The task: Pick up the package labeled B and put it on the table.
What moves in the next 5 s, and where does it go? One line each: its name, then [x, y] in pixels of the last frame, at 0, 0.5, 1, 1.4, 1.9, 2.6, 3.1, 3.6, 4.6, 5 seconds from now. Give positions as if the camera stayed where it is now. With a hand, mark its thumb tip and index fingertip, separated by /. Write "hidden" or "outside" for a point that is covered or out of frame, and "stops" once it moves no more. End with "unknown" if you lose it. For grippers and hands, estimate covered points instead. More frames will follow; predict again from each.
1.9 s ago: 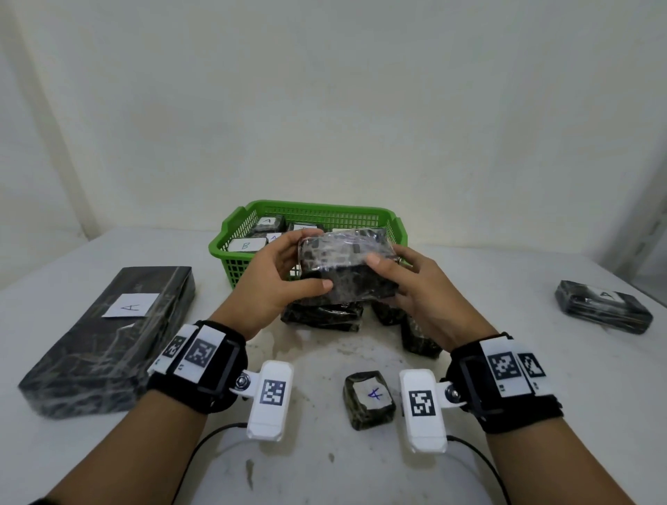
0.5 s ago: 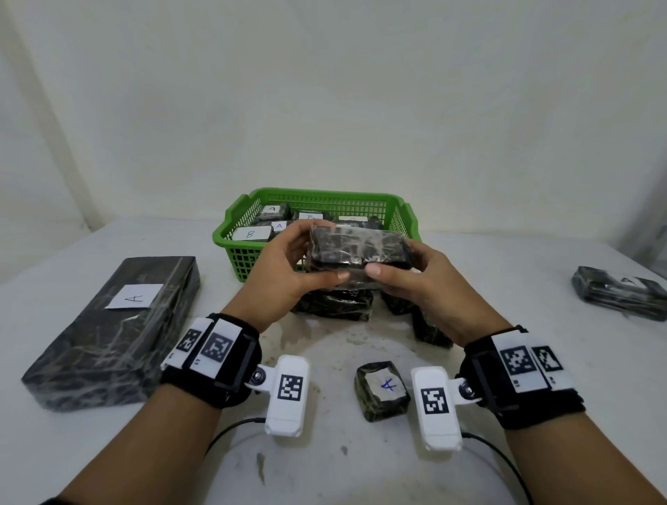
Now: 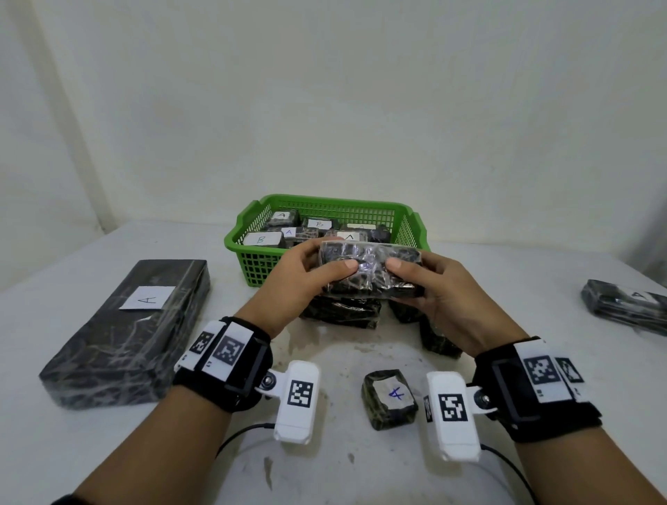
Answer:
thick black wrapped package labeled B: [369, 270] [369, 268] [373, 264] [378, 271] [375, 259] [388, 253] [380, 266] [379, 262] [383, 264] [377, 268]
left hand: [354, 266]/[349, 247] [350, 270]/[346, 241] [360, 272]/[352, 235] [359, 271]/[356, 248] [356, 294]/[350, 243] [368, 297]/[358, 233] [373, 268]/[354, 245] [373, 293]/[350, 227] [377, 264]/[355, 224] [367, 281]/[347, 230]
right hand: [394, 265]/[385, 252] [394, 276]/[387, 248] [397, 265]/[387, 255] [394, 256]/[397, 242] [401, 256]/[403, 216] [395, 247]/[377, 252] [391, 257]/[379, 249] [390, 249]/[376, 241] [382, 275]/[375, 250] [382, 287]/[385, 233]

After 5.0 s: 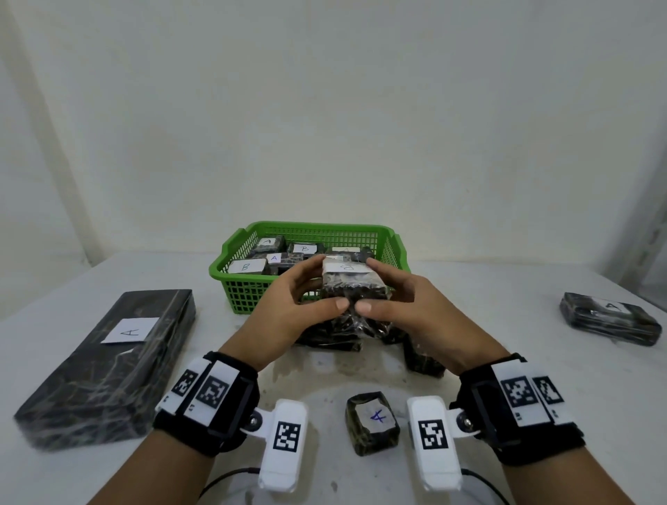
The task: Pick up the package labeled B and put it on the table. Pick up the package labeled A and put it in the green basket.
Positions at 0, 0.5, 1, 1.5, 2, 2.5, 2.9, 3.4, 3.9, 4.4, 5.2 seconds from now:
thick black wrapped package labeled B: [352, 292] [350, 311] [363, 290] [448, 280] [564, 312] [557, 316] [563, 315] stops
slim black wrapped package labeled A: [327, 339] [327, 339] [327, 339] [327, 339] [327, 339] [327, 339] [327, 339] [327, 339] [327, 339] [323, 328] [332, 292]
left hand: [343, 305]/[326, 255] [337, 335]/[346, 266] [322, 265]/[333, 263] [439, 252]/[435, 253] [561, 289]/[536, 301] [562, 298]/[541, 309] [551, 290]/[534, 301] [475, 272]/[450, 236] [324, 326]/[321, 284] [305, 343]/[302, 326] [313, 288]/[324, 288]
right hand: [357, 310]/[363, 257] [371, 273]/[362, 263] [385, 305]/[377, 284] [457, 276]/[445, 279] [573, 301]/[574, 312] [564, 304]/[567, 321] [589, 297]/[597, 311] [487, 275]/[514, 232] [337, 334]/[350, 269] [346, 349]/[337, 316] [336, 287]/[343, 271]

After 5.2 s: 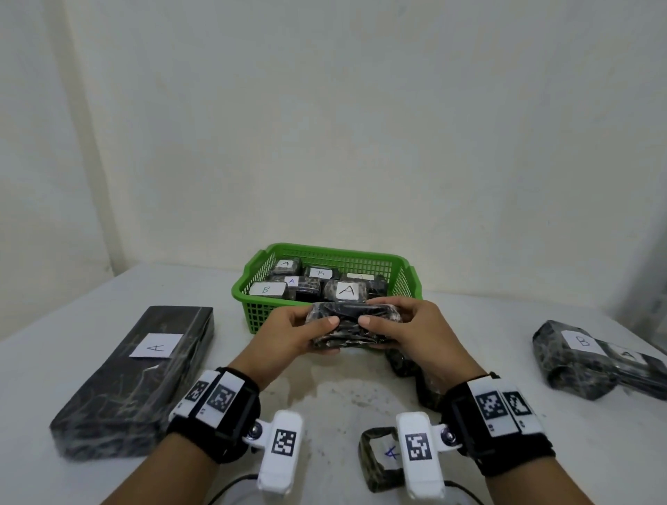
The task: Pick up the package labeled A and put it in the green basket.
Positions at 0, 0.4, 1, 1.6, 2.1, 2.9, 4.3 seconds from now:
slim black wrapped package labeled A: [352, 324] [357, 330] [362, 330] [360, 328] [355, 326] [360, 337] [359, 339]
left hand: [335, 319]/[344, 318] [332, 326]/[339, 323] [344, 326]/[343, 320] [346, 328]/[344, 305] [334, 327]/[338, 312] [346, 332]/[347, 322] [338, 338]/[346, 323]
right hand: [357, 320]/[364, 304] [370, 330]/[373, 308] [368, 334]/[372, 307] [369, 337]/[371, 313] [370, 337]/[376, 309] [371, 333]/[373, 314] [368, 338]/[372, 321]

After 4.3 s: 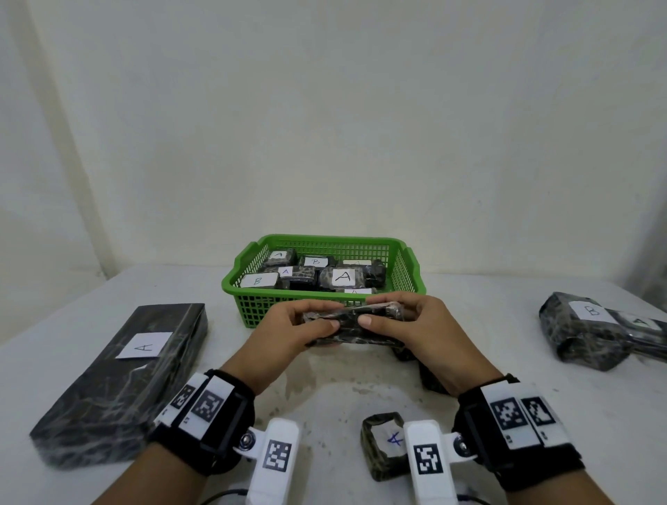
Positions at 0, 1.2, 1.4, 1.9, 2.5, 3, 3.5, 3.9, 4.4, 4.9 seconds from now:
slim black wrapped package labeled A: [354, 323] [351, 317] [349, 313] [348, 302] [340, 305] [337, 309] [350, 311] [342, 324] [347, 309] [350, 317]
left hand: [333, 324]/[341, 308] [332, 311]/[336, 292] [332, 321]/[335, 304] [341, 334]/[321, 325] [339, 305]/[351, 304] [340, 310]/[352, 298] [349, 360]/[335, 275] [328, 306]/[327, 270] [350, 337]/[345, 274] [348, 327]/[349, 294]
right hand: [363, 321]/[366, 303] [370, 309]/[372, 288] [386, 290]/[382, 276] [366, 287]/[347, 304] [344, 303]/[338, 300] [340, 327]/[343, 297] [361, 295]/[342, 301] [344, 314]/[350, 281] [348, 311]/[339, 304] [357, 307]/[364, 277]

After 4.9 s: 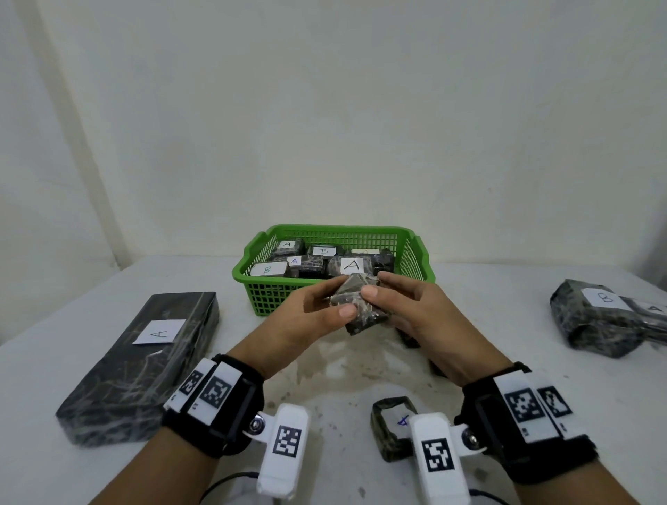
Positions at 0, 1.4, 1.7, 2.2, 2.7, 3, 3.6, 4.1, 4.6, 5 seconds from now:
slim black wrapped package labeled A: [360, 303] [357, 292] [346, 250] [312, 214] [313, 227] [314, 231] [302, 231] stops
left hand: [358, 312]/[359, 281] [337, 286]/[331, 283] [324, 244]/[325, 252] [301, 208]/[292, 218] [302, 216]/[286, 222] [303, 224]/[284, 221] [290, 224]/[273, 215] [288, 223]/[272, 223] [290, 218]/[271, 219] [295, 196]/[279, 194]
right hand: [367, 292]/[373, 265] [375, 290]/[385, 268] [368, 250]/[370, 245] [329, 216]/[335, 220] [329, 231]/[337, 230] [331, 235]/[337, 234] [323, 228]/[328, 224] [320, 237]/[326, 238] [317, 235]/[331, 235] [316, 217]/[337, 202]

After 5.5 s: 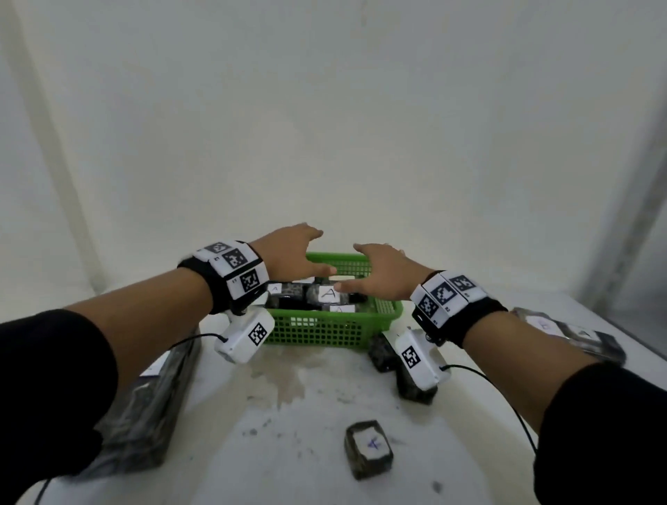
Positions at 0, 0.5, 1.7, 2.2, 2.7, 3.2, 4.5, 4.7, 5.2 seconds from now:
small cube package labeled A: [368, 449] [368, 449] [346, 328] [339, 330] [340, 337] [343, 337] [341, 332] stops
left hand: [334, 268]/[319, 227] [366, 388]/[344, 335] [334, 330]/[337, 320] [328, 332]/[333, 325] [329, 346]/[331, 328] [333, 358]/[331, 322] [328, 357]/[332, 319] [328, 354]/[329, 316] [328, 358]/[331, 312]
right hand: [332, 285]/[355, 245] [361, 418]/[371, 334] [349, 331]/[349, 320] [346, 327]/[342, 319] [342, 341]/[343, 326] [339, 334]/[335, 331] [336, 343]/[337, 326] stops

